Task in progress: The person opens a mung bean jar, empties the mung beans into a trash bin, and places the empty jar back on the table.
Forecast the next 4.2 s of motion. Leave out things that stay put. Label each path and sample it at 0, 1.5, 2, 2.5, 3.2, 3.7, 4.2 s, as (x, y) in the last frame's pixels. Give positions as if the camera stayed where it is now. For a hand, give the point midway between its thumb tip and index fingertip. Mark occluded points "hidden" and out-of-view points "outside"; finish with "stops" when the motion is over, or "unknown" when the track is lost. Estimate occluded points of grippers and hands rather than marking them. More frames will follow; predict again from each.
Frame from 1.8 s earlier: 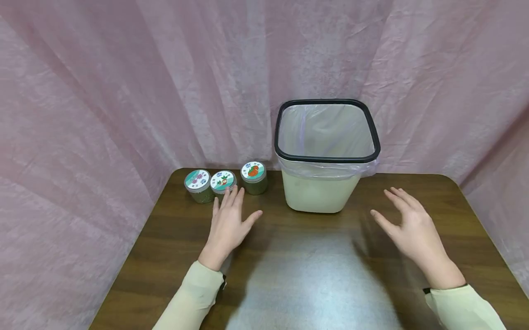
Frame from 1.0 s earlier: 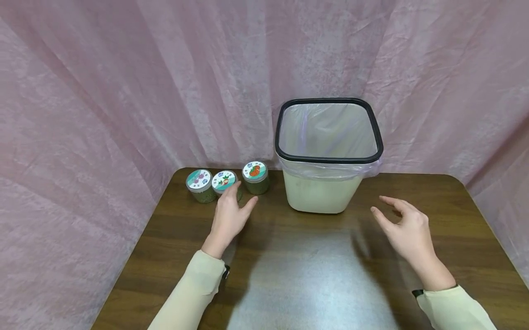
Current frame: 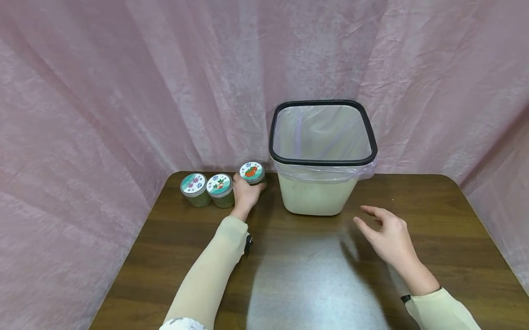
clear plastic mung bean jar: (253, 180) (251, 191) (270, 206) (308, 221) (317, 229) stops
jar lid with orange fruit sticker: (251, 171) (250, 180) (273, 194) (317, 213) (330, 221) stops
left hand: (250, 178) (249, 191) (267, 204) (303, 221) (314, 227) (315, 230) (320, 232)
right hand: (355, 213) (359, 214) (348, 208) (331, 210) (324, 219) stops

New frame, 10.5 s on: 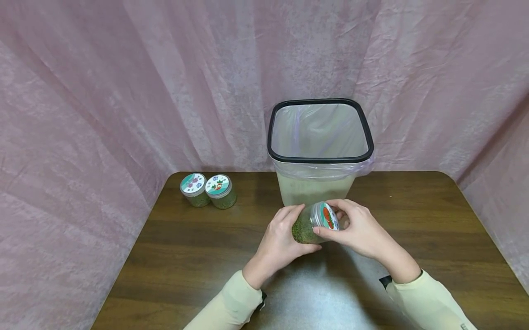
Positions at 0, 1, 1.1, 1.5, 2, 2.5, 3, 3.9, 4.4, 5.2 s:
clear plastic mung bean jar: (311, 225) (300, 219) (298, 217) (291, 213) (289, 212) (288, 212) (285, 211) (279, 207) (274, 205) (263, 195)
jar lid with orange fruit sticker: (327, 217) (364, 201) (373, 202) (384, 208) (393, 210) (391, 214) (393, 218) (393, 221) stops
left hand: (309, 225) (296, 219) (294, 217) (288, 213) (287, 213) (285, 214) (282, 212) (277, 210) (272, 207) (263, 196)
right hand: (317, 217) (356, 198) (363, 199) (377, 207) (385, 208) (386, 210) (389, 218) (390, 223) (390, 220) (391, 176)

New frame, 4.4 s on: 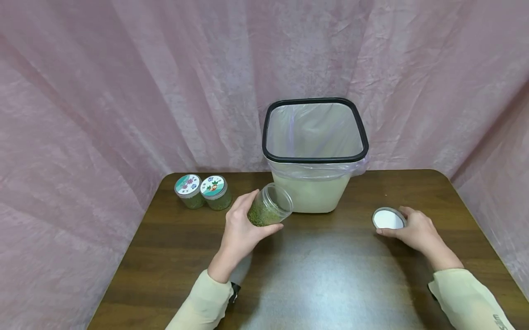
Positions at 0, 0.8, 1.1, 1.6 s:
clear plastic mung bean jar: (269, 205) (258, 195) (250, 187) (243, 175)
left hand: (268, 207) (258, 197) (251, 187) (243, 176)
right hand: (385, 219) (386, 176) (384, 144) (362, 132)

